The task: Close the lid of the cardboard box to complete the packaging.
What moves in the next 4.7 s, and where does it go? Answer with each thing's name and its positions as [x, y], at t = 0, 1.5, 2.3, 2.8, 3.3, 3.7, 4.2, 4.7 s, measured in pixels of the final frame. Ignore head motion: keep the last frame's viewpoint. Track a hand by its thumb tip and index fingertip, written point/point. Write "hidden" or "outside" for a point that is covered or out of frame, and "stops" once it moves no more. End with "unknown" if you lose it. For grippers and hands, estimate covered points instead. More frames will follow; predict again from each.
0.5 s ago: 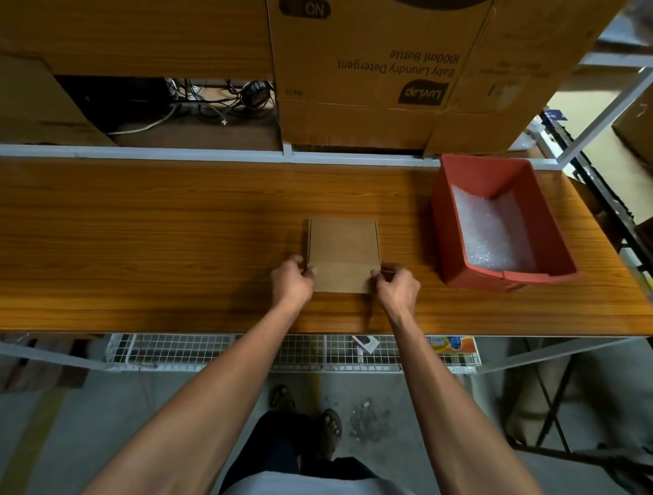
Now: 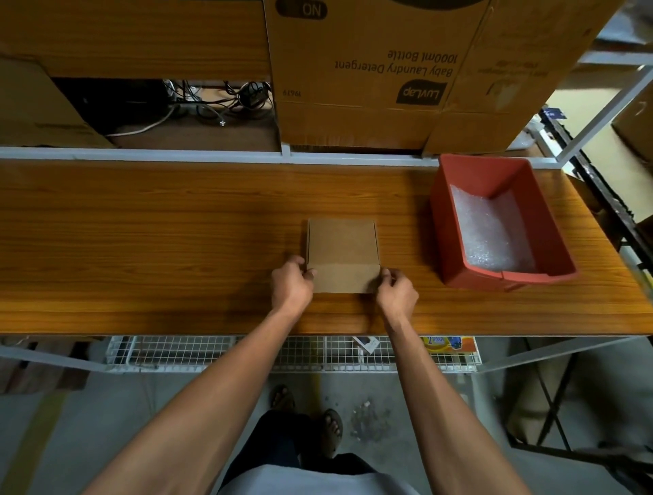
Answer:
small brown cardboard box: [343, 255] [349, 231] [348, 219] [347, 218] [346, 219] [347, 220] [341, 235] [340, 232]
left hand: [308, 270]/[301, 261] [315, 207]/[312, 222] [318, 187]/[310, 200] [319, 188]/[312, 201] [318, 191]/[312, 204] [319, 205]/[312, 189] [315, 256]/[337, 226] [322, 254]/[340, 220]
right hand: [386, 273]/[386, 274] [393, 225]/[388, 240] [390, 221]/[385, 221] [389, 221]/[385, 219] [385, 196]/[386, 208] [376, 222]/[390, 205] [351, 249]/[358, 226] [359, 261]/[346, 220]

